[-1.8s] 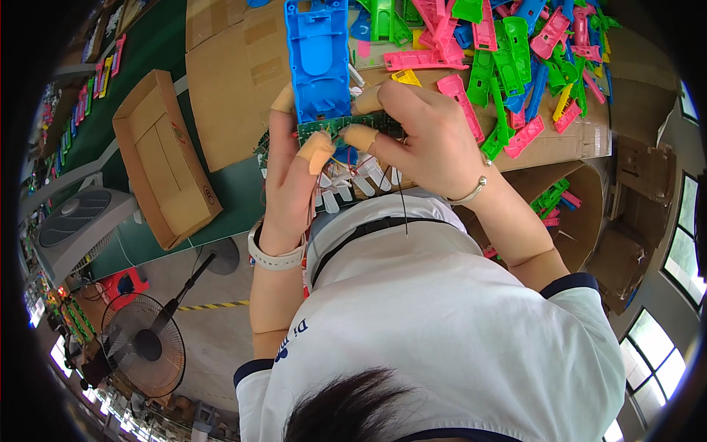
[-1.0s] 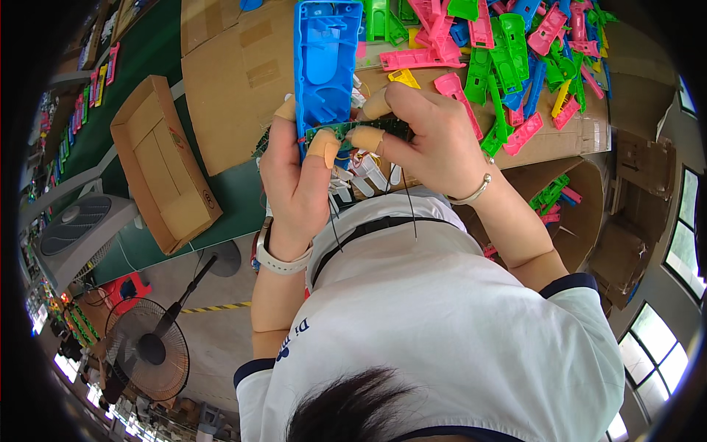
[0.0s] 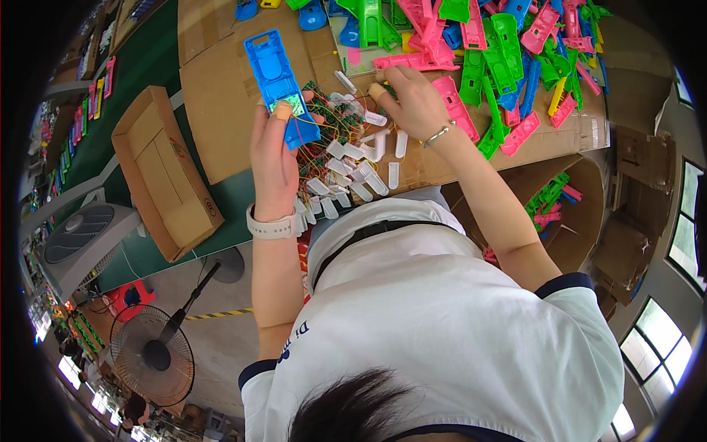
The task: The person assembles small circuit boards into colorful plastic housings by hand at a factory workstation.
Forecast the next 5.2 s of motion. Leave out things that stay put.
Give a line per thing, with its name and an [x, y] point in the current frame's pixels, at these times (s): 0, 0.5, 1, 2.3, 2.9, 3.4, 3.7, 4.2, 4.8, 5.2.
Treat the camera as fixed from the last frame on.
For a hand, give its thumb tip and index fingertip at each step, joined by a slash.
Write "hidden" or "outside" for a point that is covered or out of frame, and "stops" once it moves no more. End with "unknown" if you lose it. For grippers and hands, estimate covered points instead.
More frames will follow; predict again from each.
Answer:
blue plastic housing: [281, 88] [248, 84] [306, 88] [363, 120] [393, 153] [388, 152] [372, 132] [339, 111] hidden hidden
yellow plastic housing: [391, 87] [391, 87] [391, 87] [391, 87] [391, 87] [391, 87] [391, 87] [391, 87] [447, 100] [345, 112]
small green wired circuit board: [289, 106] [263, 93] [312, 128] [363, 163] [380, 188] [366, 182] [359, 162] [336, 135] hidden hidden
white wired plastic piece: hidden [340, 148] [329, 57] [355, 56] hidden hidden hidden hidden hidden hidden
left hand: [283, 106]/[288, 89] [262, 96]/[268, 75] [312, 134]/[306, 94] [365, 174]/[354, 126] [376, 198]/[386, 160] [364, 191]/[377, 163] [360, 173]/[369, 141] [331, 141]/[335, 118] outside [347, 119]/[346, 103]
right hand: [369, 94]/[379, 82] [343, 155]/[337, 126] [343, 74]/[336, 65] [365, 50]/[354, 65] [421, 89]/[380, 106] [419, 97]/[391, 120] [407, 97]/[407, 97] [383, 118]/[381, 111] [442, 132]/[458, 108] [394, 124]/[396, 112]

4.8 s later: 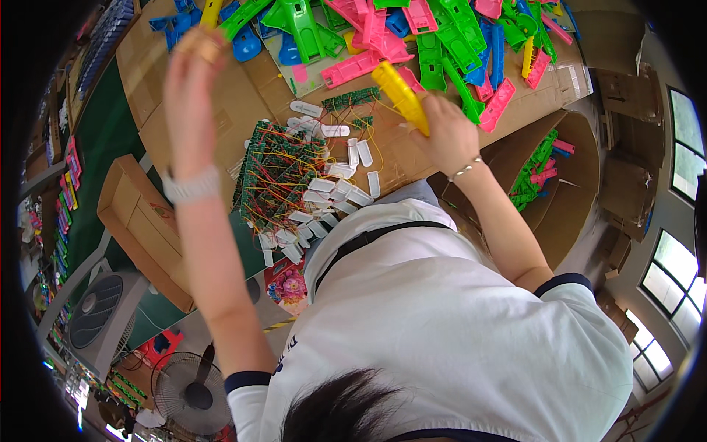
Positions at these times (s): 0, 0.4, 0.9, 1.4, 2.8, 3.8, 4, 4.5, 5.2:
yellow plastic housing: [402, 98] [290, 158] [252, 180] [308, 144] [287, 132] [306, 135] [302, 137] [304, 138] [260, 131]
strip of green circuit boards: [350, 99] [327, 114] [365, 98] [371, 151] [345, 160] [361, 175] stops
small green wired circuit board: hidden hidden hidden hidden [318, 161] [320, 166] [320, 167] [322, 161] [275, 133]
left hand: [206, 48]/[209, 32] [301, 153]/[296, 133] [269, 179]/[258, 157] [357, 164]/[325, 123] [314, 162]/[300, 118] [314, 166]/[314, 125] [312, 163]/[312, 133] [314, 160]/[309, 129] [273, 132]/[265, 107]
right hand: [407, 128]/[418, 98] [352, 142]/[351, 126] [396, 113]/[394, 103] [393, 153]/[400, 140] [334, 157]/[334, 153] [327, 150]/[316, 125] [324, 145]/[310, 131] [327, 136]/[312, 130] [347, 167]/[335, 154]

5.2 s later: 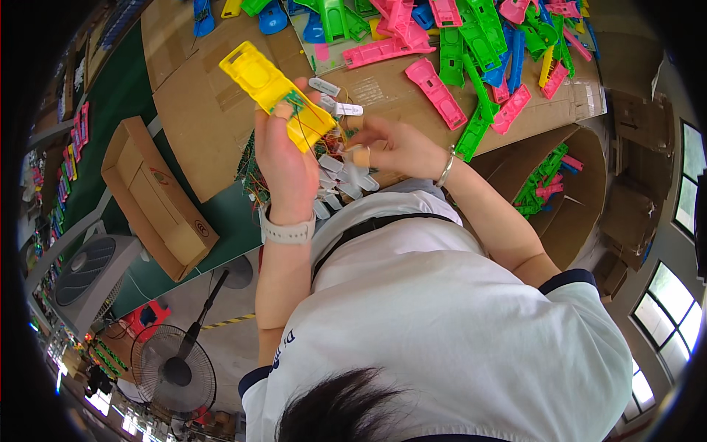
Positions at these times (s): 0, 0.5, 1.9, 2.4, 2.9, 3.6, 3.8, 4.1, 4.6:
yellow plastic housing: [277, 95] [277, 86] [297, 103] [290, 104] [290, 100] [208, 97] [195, 104] [217, 103] [289, 124]
small green wired circuit board: [291, 104] [289, 95] [302, 114] [297, 114] [297, 110] [223, 116] [213, 124] [233, 133] [300, 160]
white wired plastic piece: hidden hidden [358, 126] [355, 124] [351, 120] [354, 125] [321, 119] [319, 57] [300, 89]
left hand: [289, 102]/[284, 77] [275, 94]/[272, 71] [288, 110]/[303, 91] [284, 112]/[293, 90] [287, 106]/[294, 87] [238, 111]/[239, 80] [226, 118]/[223, 83] [253, 134]/[247, 86] [318, 143]/[306, 103]
right hand: [358, 149]/[348, 135] [347, 128]/[343, 105] [348, 138]/[360, 116] [333, 123]/[336, 119] [373, 151]/[370, 142] [345, 144]/[343, 119] [348, 158]/[337, 139] [356, 97]/[333, 84] [303, 102]/[296, 80]

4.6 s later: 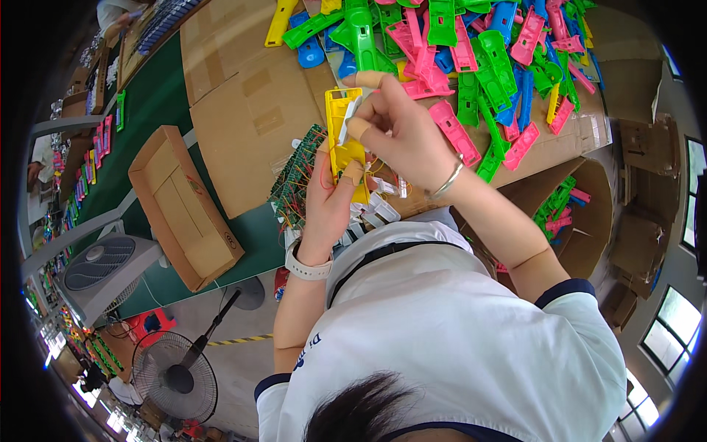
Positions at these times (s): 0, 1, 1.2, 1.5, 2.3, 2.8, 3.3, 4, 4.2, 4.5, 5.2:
yellow plastic housing: [346, 144] [372, 161] [380, 162] [381, 164] [369, 149] [231, 39] [213, 57] stops
pink plastic housing: [420, 90] [420, 90] [420, 90] [420, 90] [420, 90] [420, 90] [420, 90] [407, 92] [394, 95] [354, 93] [346, 123]
strip of green circuit boards: [407, 167] [407, 167] [407, 167] [407, 167] [407, 167] [379, 161] [396, 148] [429, 159] [438, 150] [393, 132] [388, 148]
small green wired circuit board: [351, 175] [375, 192] [382, 196] [386, 198] [351, 190] [228, 49] [211, 63] stops
white wired plastic piece: [349, 118] [372, 112] [380, 114] hidden hidden hidden hidden hidden hidden hidden hidden
left hand: [358, 167]/[347, 133] [383, 195]/[375, 155] [388, 199]/[380, 158] [394, 200]/[382, 160] [364, 191]/[364, 158] [235, 38]/[219, 34] [384, 162]/[385, 144] [406, 98]/[410, 105] [392, 97]/[391, 96] [332, 107]/[331, 88] [323, 127]/[343, 107]
right hand: [352, 129]/[345, 111] [387, 126]/[377, 104] [392, 120]/[369, 104] [389, 121]/[366, 102] [398, 104]/[366, 112] [384, 169]/[389, 154] [403, 156]/[404, 144] [436, 164]/[435, 152] [442, 158]/[439, 146] [406, 134]/[397, 128] [369, 159]/[380, 142]

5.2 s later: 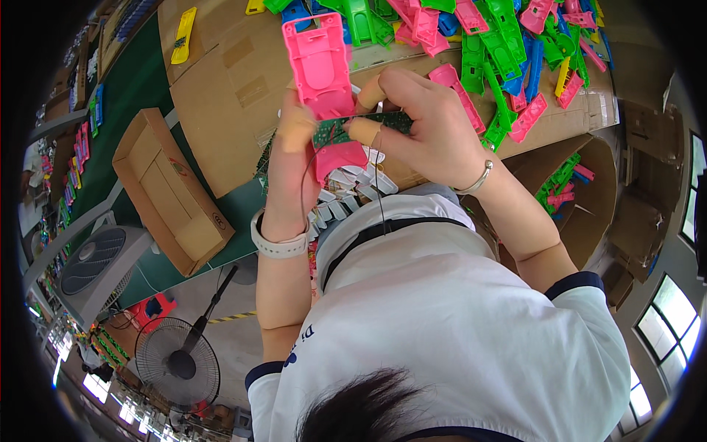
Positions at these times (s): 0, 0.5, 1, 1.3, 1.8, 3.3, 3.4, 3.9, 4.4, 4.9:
pink plastic housing: [327, 94] [340, 86] [336, 86] [340, 87] [349, 85] [307, 83] [298, 78] [301, 83] [288, 78] [316, 91]
strip of green circuit boards: [381, 122] [386, 124] [392, 128] [395, 130] [402, 126] [397, 80] stops
small green wired circuit board: [330, 134] [337, 133] [345, 137] [346, 140] [343, 136] [317, 97] [308, 91] [310, 97] [298, 92] [325, 116]
white wired plastic piece: hidden hidden hidden hidden hidden hidden hidden hidden [395, 181] [410, 12]
left hand: [302, 100]/[327, 74] [343, 137]/[328, 78] [347, 145]/[340, 87] [348, 143]/[341, 91] [346, 134]/[337, 82] [295, 91]/[311, 68] [285, 87]/[305, 64] [276, 91]/[305, 63] [272, 86]/[295, 62] [319, 115]/[327, 82]
right hand: [359, 134]/[372, 113] [364, 136]/[378, 113] [374, 139]/[384, 117] [373, 143]/[386, 121] [369, 138]/[382, 120] [379, 112]/[370, 83] [369, 137]/[354, 108] [344, 149]/[338, 104] [396, 171]/[368, 129] [402, 42]/[380, 41]

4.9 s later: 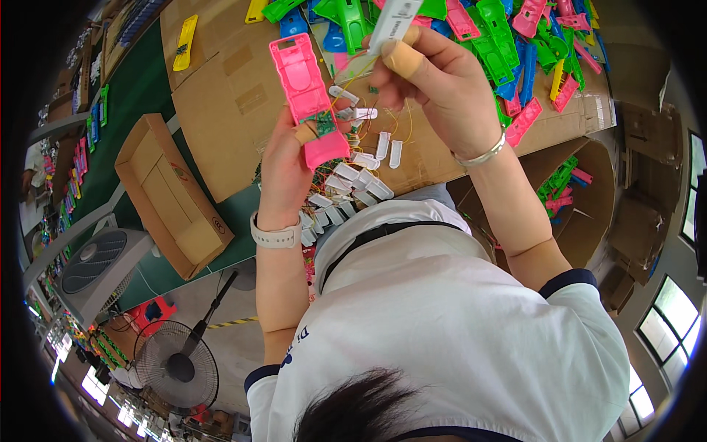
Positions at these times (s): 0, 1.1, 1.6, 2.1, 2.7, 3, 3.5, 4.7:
pink plastic housing: [308, 99] [331, 100] [373, 112] [361, 116] [312, 87] [295, 82] [241, 38] [216, 1]
green plastic housing: [282, 8] [282, 8] [282, 8] [282, 8] [282, 8] [282, 8] [282, 8] [303, 16]
small green wired circuit board: [319, 124] [334, 139] [362, 162] [349, 156] [317, 122] [299, 105] [242, 55] [215, 5]
white wired plastic piece: [394, 22] [348, 61] [354, 72] hidden hidden hidden hidden hidden
left hand: [313, 122]/[321, 91] [338, 139]/[319, 98] [367, 157]/[360, 116] [350, 153]/[349, 132] [307, 120]/[313, 95] [283, 98]/[297, 82] [227, 48]/[243, 35] [248, 6]/[245, 11]
right hand: [387, 51]/[367, 51] [372, 59]/[348, 76] [380, 60]/[345, 56] [381, 63]/[354, 90] [335, 127]/[341, 114] [334, 151]/[342, 136] [295, 54]/[302, 48] [314, 17]/[302, 0]

